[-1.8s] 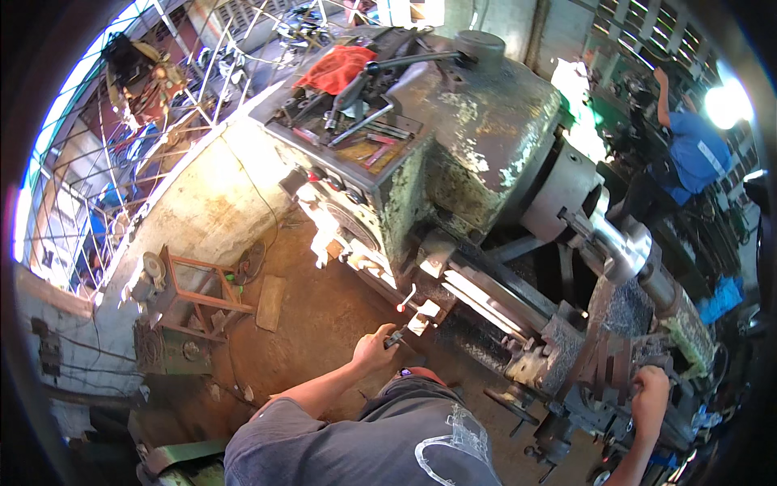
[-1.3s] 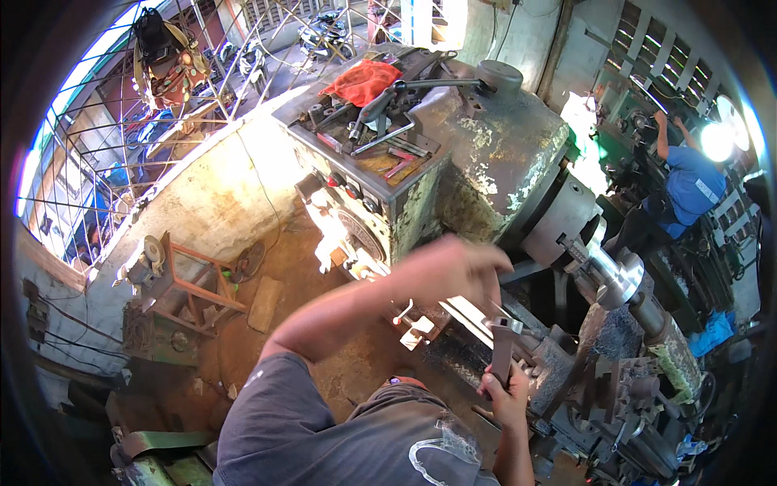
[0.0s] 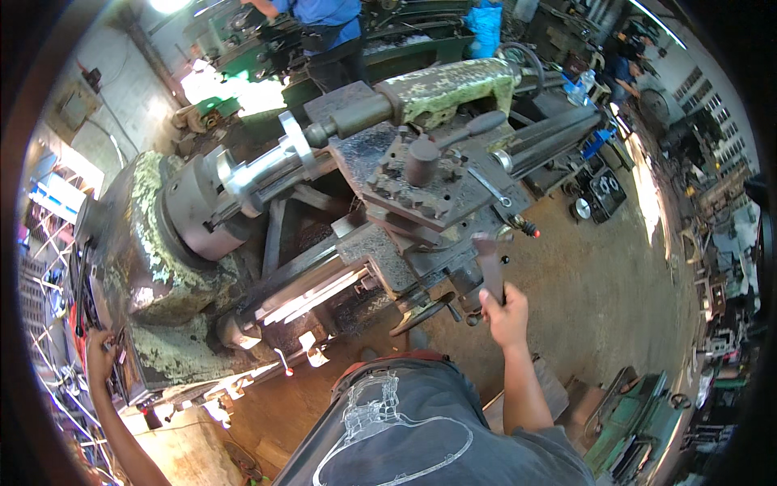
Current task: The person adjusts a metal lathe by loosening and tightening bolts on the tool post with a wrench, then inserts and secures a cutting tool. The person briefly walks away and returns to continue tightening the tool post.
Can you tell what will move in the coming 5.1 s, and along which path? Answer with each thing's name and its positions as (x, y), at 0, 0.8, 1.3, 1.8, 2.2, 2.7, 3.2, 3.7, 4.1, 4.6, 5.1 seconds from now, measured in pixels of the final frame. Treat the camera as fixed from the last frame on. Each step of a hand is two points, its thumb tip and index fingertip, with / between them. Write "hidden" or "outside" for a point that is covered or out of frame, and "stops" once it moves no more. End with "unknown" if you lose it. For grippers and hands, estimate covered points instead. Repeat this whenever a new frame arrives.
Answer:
dark steel lathe cutting tool: (489, 270) (506, 168) (494, 177) stops
stack of flat metal shims: hidden hidden (182, 299) (358, 288) (310, 280) (311, 269) (339, 289) (354, 284) (369, 273) (365, 196) (382, 194)
left hand: (110, 351)/(107, 334) (80, 323)/(73, 321) (184, 294)/(181, 290) (355, 286)/(354, 281) (290, 271)/(321, 248) (311, 275)/(335, 256) (334, 275)/(353, 277) (354, 268)/(366, 279) (366, 288)/(371, 284) (371, 213)/(372, 204) (386, 210)/(382, 198)
right hand: (482, 291)/(485, 298) (501, 174)/(513, 170) (489, 231)/(490, 224) (393, 291)/(395, 282) (390, 282)/(393, 279) (328, 304)/(325, 287) (354, 268)/(349, 249) (368, 279)/(361, 264) (379, 266)/(379, 253) (419, 251)/(421, 235) (456, 266)/(456, 257)

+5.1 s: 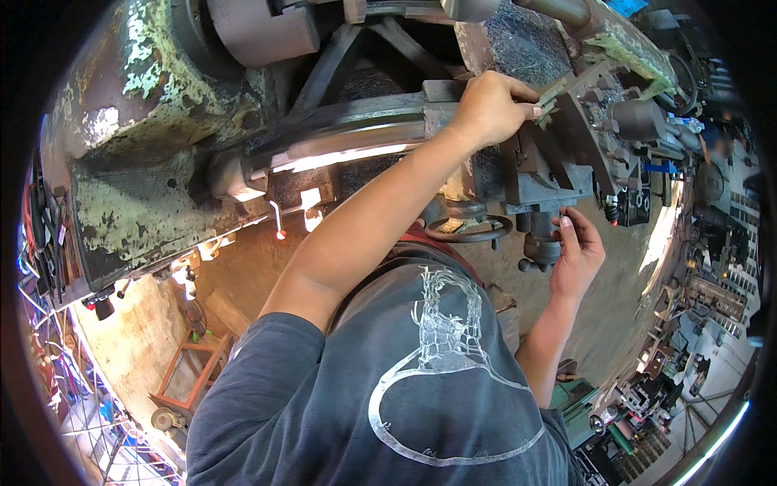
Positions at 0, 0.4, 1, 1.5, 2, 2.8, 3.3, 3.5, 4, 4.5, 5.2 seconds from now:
dark steel lathe cutting tool: (641, 167) (641, 167) (641, 167) (635, 163) (636, 162) (603, 190) (548, 132) (546, 130) (553, 130) (548, 122) (548, 124)
stack of flat metal shims: (550, 98) (542, 108) (540, 111) (538, 114) (538, 114) (543, 108) (543, 108) (543, 108) hidden hidden hidden
left hand: (537, 115)/(534, 98) (532, 118)/(539, 96) (525, 116)/(530, 96) (517, 112)/(535, 101) (520, 116)/(532, 100) (558, 165)/(577, 79) (514, 104)/(513, 79) (512, 99)/(510, 77) (517, 90)/(518, 72) (525, 87)/(525, 67) (522, 84)/(523, 66)
right hand: (566, 220)/(568, 209) (562, 221)/(564, 211) (648, 189)/(656, 190) (623, 172)/(632, 176) (631, 173)/(634, 178) (592, 239)/(603, 231) (558, 166)/(574, 171) (555, 164)/(572, 168) (566, 166)/(577, 170) (635, 169)/(639, 170) (599, 114)/(603, 113)

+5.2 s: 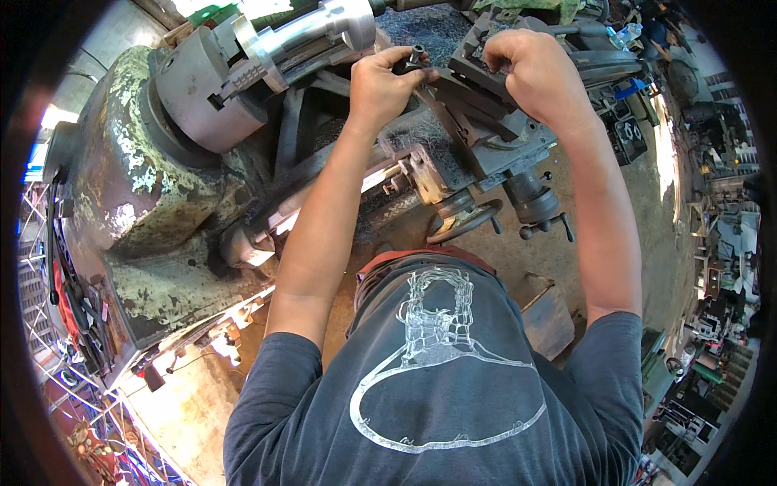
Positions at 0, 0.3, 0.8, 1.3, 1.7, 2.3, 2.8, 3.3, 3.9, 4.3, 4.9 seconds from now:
left hand: (429, 73)/(423, 59) (429, 72)/(422, 58) (432, 73)/(423, 58) (432, 72)/(422, 59) (434, 66)/(424, 52) (435, 64)/(430, 51) (435, 64)/(430, 49) (432, 65)/(427, 51) (456, 84)/(428, 43) (455, 82)/(422, 48) (453, 79)/(422, 50)
right hand: (489, 58)/(495, 56) (479, 50)/(486, 42) (478, 48)/(480, 30) (515, 70)/(521, 59) (501, 126)/(507, 120) (502, 116)/(513, 115) (502, 114)/(514, 111) (502, 114)/(511, 110) (503, 115)/(513, 112) (503, 117)/(514, 115) (527, 80)/(530, 69)

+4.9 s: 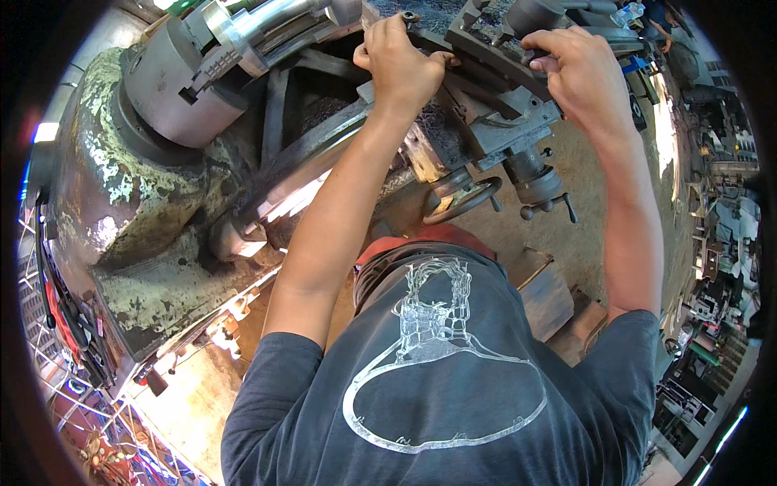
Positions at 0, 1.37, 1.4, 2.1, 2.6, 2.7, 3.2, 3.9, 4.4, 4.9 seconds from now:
left hand: (448, 53)/(413, 22) (451, 62)/(410, 23) (452, 62)/(409, 23) (449, 58)/(407, 18) (457, 92)/(421, 67) (451, 87)/(428, 72) (459, 76)/(435, 59) (485, 91)/(438, 51) stops
right hand: (531, 55)/(535, 44) (524, 63)/(542, 55) (527, 65)/(544, 58) (532, 62)/(531, 49) (506, 33)/(503, 22) (499, 32)/(512, 30) (504, 37)/(510, 30) (506, 37)/(511, 32) (494, 32)/(515, 32) (506, 44)/(515, 36)

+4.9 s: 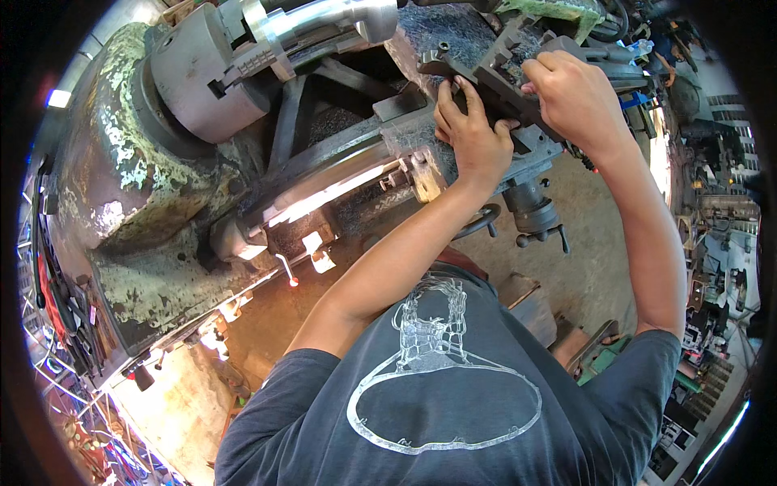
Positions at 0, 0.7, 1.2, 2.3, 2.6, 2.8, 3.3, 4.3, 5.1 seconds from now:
silver combination wrench: hidden hidden hidden (561, 101) (560, 97) (613, 134) (546, 170) (557, 182) (519, 155)
left hand: (501, 124)/(462, 80) (502, 124)/(462, 80) (504, 124)/(463, 81) (492, 124)/(449, 82) (468, 139)/(441, 109) (463, 151)/(437, 126) (540, 157)/(535, 158) (554, 178)/(554, 176) (519, 120)/(516, 141)
right hand: (528, 84)/(536, 78) (501, 55)/(507, 46) (492, 58)/(511, 54) (569, 102)/(586, 104) (568, 120)/(574, 115) (603, 158)/(596, 148) (554, 207)/(541, 187) (563, 220)/(548, 216) (522, 177)/(517, 160)

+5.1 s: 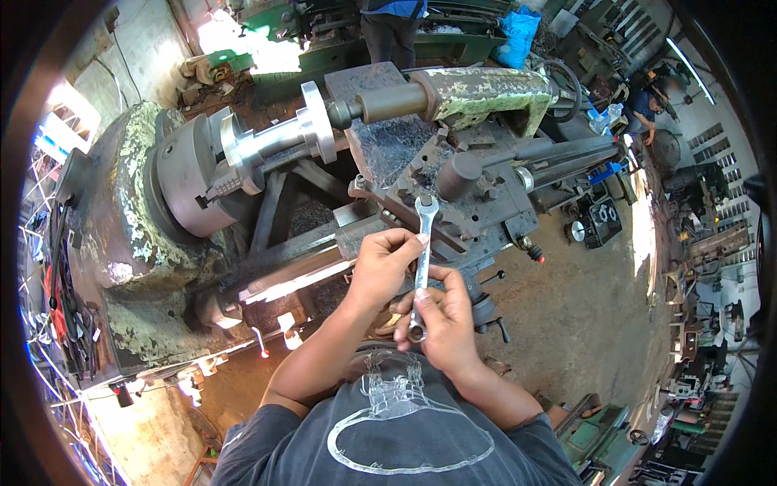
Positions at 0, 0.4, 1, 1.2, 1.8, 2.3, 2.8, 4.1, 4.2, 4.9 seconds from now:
silver combination wrench: (422, 267) (397, 258) (361, 226) (410, 271) (461, 244) (458, 247) (449, 250) (429, 261) (422, 258) (423, 251)
left hand: (425, 237)/(424, 254) (356, 234)/(364, 249) (318, 251)/(330, 250) (391, 266)/(404, 268) (458, 247)/(462, 256) (451, 241)/(457, 256) (443, 245)/(450, 260) (434, 269)/(435, 280) (427, 262)/(429, 277) (420, 230)/(426, 250)
right hand: (420, 288)/(421, 272) (379, 252)/(365, 264) (351, 244)/(330, 264) (418, 299)/(399, 297) (478, 260)/(464, 274) (471, 266)/(457, 278) (462, 273)/(447, 283) (435, 275)/(419, 301) (426, 275)/(409, 300) (428, 249)/(414, 264)

